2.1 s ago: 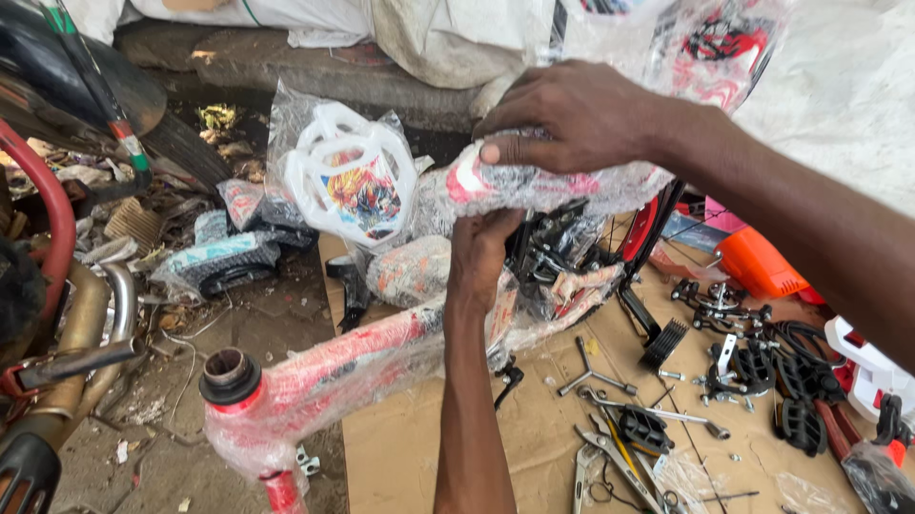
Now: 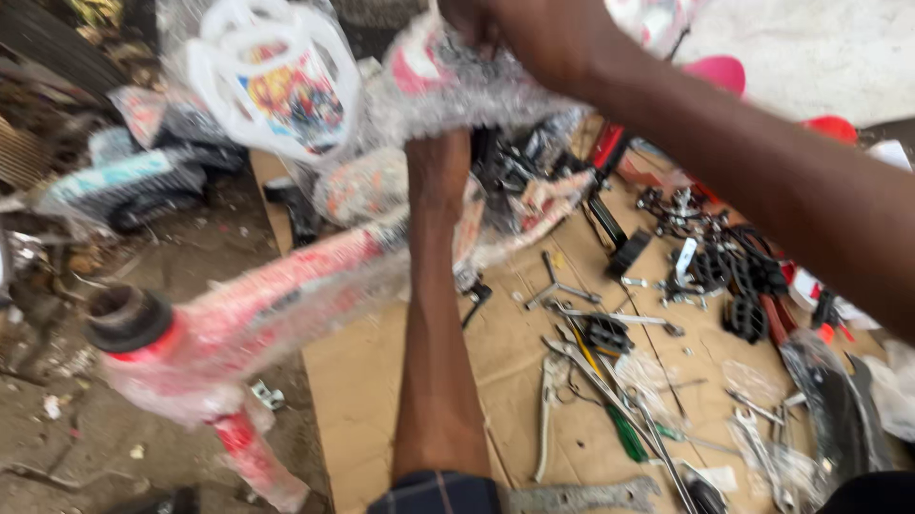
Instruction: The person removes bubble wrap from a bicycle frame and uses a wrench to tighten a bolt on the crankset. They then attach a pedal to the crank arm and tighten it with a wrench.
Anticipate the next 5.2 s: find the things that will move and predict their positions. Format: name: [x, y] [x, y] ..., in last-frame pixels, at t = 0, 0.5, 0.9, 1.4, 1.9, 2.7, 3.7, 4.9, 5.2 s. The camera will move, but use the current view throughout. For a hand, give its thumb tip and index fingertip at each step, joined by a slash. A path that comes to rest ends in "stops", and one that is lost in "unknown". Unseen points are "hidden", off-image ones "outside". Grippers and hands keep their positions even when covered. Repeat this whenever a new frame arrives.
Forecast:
long silver L-shaped socket wrench: [652, 431] [652, 431] [652, 431] [675, 460] [603, 221] [502, 195] [533, 198] [511, 199] [525, 179]
left hand: [456, 112]/[462, 106] [506, 130]/[485, 156] [489, 115]/[490, 121] [505, 120]/[503, 121] [487, 122]/[489, 117] [500, 144]/[513, 119] [531, 116]/[505, 124] [521, 122]/[492, 130] [515, 126]/[485, 151]
right hand: [468, 27]/[486, 66] [593, 300]/[589, 290] [632, 338]/[635, 330] [639, 404]/[647, 391] [551, 170]/[543, 174] [527, 134]/[511, 138] [539, 133]/[530, 144] [533, 128]/[516, 133] [531, 127]/[519, 128]

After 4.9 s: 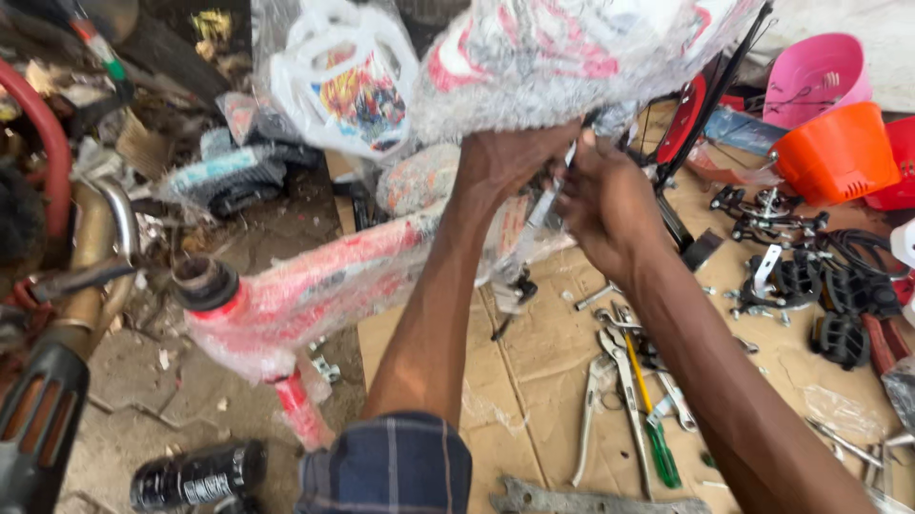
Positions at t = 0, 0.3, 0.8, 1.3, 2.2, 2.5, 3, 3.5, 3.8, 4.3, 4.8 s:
long silver L-shaped socket wrench: [543, 206] [559, 188] [600, 175] [594, 172] [591, 171] [522, 209] [528, 205] [517, 205] [593, 170] [595, 167] [590, 176]
left hand: [576, 130]/[548, 137] [572, 133]/[541, 157] [584, 116]/[566, 111] [553, 136]/[573, 123] [590, 129]/[556, 126] [579, 127]/[566, 137] [580, 126]/[565, 143] [573, 130]/[561, 132] [576, 126]/[563, 112] [586, 116]/[572, 110] [588, 134]/[574, 117]
right hand: [583, 137]/[566, 141] [582, 136]/[570, 136] [594, 118]/[578, 138] [586, 131]/[571, 147] [589, 127]/[583, 148] [580, 156]/[575, 151] [576, 159]/[577, 153] [575, 142]/[567, 147] [586, 127]/[582, 153] [592, 127]/[588, 150] [598, 135]/[583, 153]

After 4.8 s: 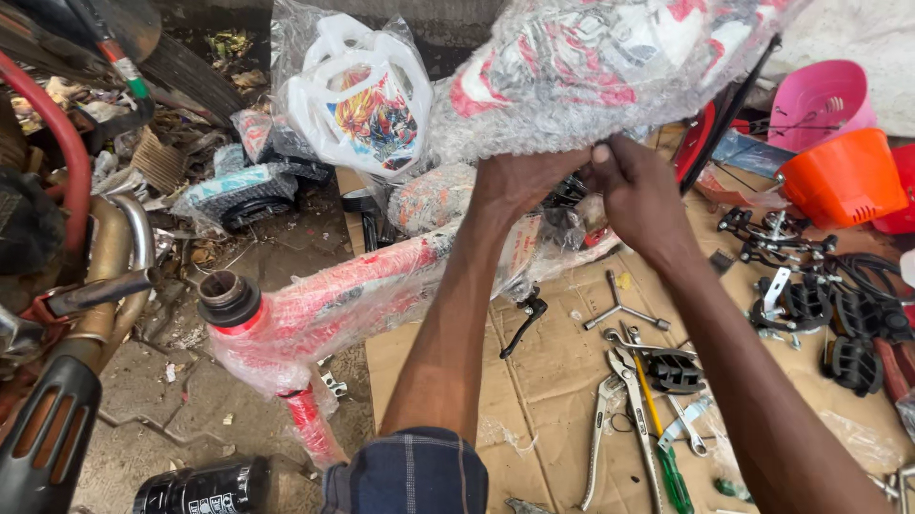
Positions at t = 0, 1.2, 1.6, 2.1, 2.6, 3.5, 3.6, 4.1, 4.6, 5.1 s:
long silver L-shaped socket wrench: [600, 193] [608, 168] [560, 225] [611, 170] [599, 204] [607, 198] [597, 215] [603, 222] [593, 196] [524, 216]
left hand: [598, 151]/[584, 134] [581, 135]/[545, 157] [556, 147]/[571, 145] [584, 133]/[550, 139] [594, 134]/[565, 137] [602, 132]/[567, 111] [596, 135]/[558, 137] [597, 138]/[569, 147] [592, 126]/[569, 140] [582, 162]/[557, 162]
right hand: [608, 152]/[593, 169] [598, 134]/[589, 141] [594, 159]/[586, 147] [603, 128]/[607, 123] [601, 137]/[593, 154] [594, 133]/[600, 154] [601, 123]/[596, 131] [594, 135]/[590, 159] [608, 133]/[596, 158] [600, 145]/[596, 168]

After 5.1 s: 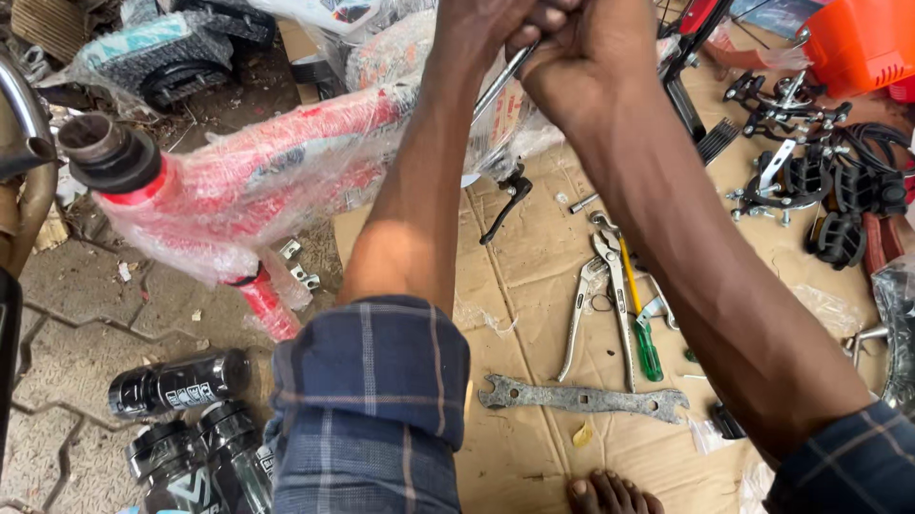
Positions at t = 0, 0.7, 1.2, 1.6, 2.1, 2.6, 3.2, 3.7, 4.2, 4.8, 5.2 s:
long silver L-shaped socket wrench: [497, 86] [509, 76] [519, 83] [516, 80] [511, 77] [527, 62] [568, 60] [572, 51] [577, 41] [528, 68] [592, 22]
left hand: [570, 18]/[539, 23] outside outside/[548, 21] outside/[551, 17] outside outside outside/[557, 11] outside outside outside outside
right hand: outside/[588, 11] outside outside outside outside outside outside outside outside outside outside

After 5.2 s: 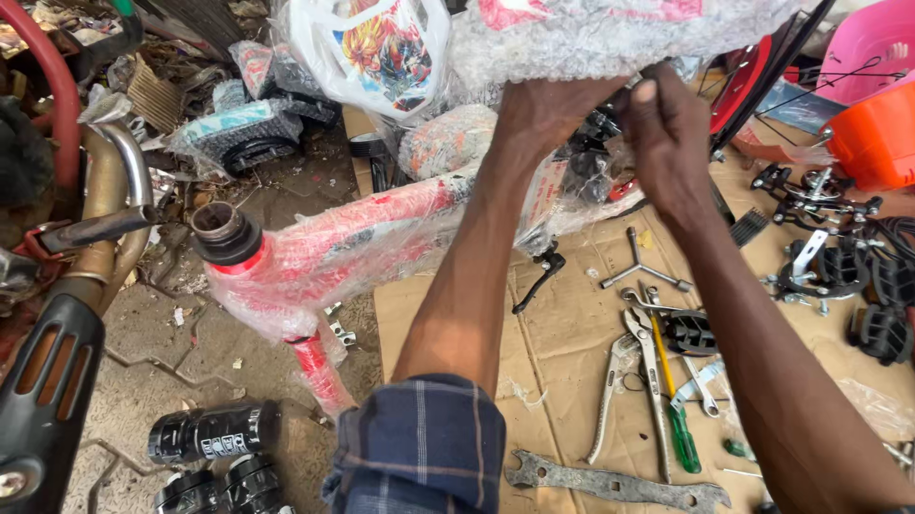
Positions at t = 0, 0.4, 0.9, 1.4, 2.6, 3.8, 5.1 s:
long silver L-shaped socket wrench: [632, 136] [546, 171] [636, 139] [560, 164] [620, 156] [622, 165] [606, 171]
left hand: [619, 85]/[585, 96] [609, 78]/[599, 102] [627, 74]/[601, 50] [610, 77]/[586, 106] [594, 102]/[618, 82] [598, 105]/[608, 91] [599, 106]/[605, 92]
right hand: [645, 82]/[635, 114] [632, 85]/[613, 104] [635, 81]/[638, 96] [630, 86]/[611, 101] [636, 83]/[612, 107] [607, 194]/[602, 198] [609, 179]/[578, 230]

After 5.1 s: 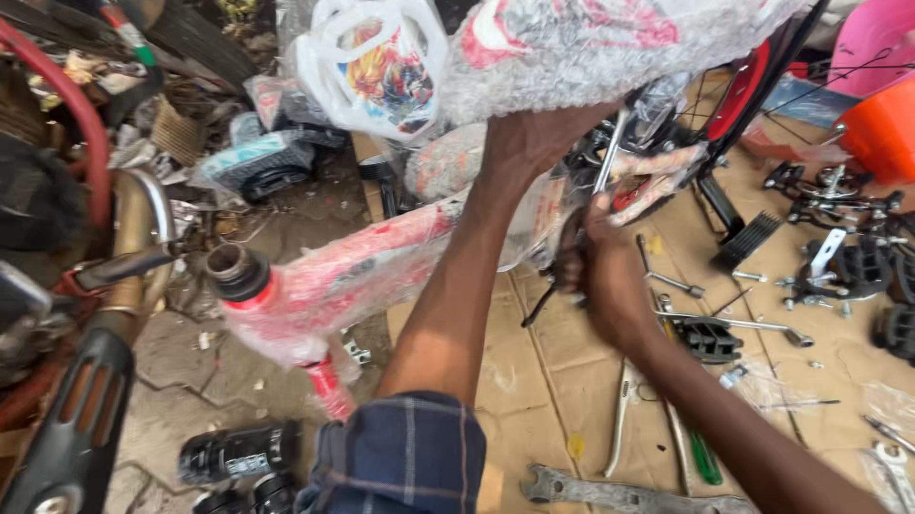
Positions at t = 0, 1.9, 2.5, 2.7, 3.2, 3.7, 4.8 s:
long silver L-shaped socket wrench: [599, 186] [590, 165] [608, 167] [573, 178] [628, 169] [613, 181] [624, 189]
left hand: [594, 118]/[601, 103] [612, 116]/[597, 102] [608, 109]/[619, 82] [603, 110]/[625, 82] [586, 106]/[626, 83] [581, 109]/[632, 93] [579, 100]/[633, 80]
right hand: [602, 193]/[574, 245] [599, 175]/[565, 207] [617, 167]/[590, 195] [581, 201]/[552, 236] [632, 171]/[607, 196] [617, 191]/[592, 228] [628, 173]/[614, 195]

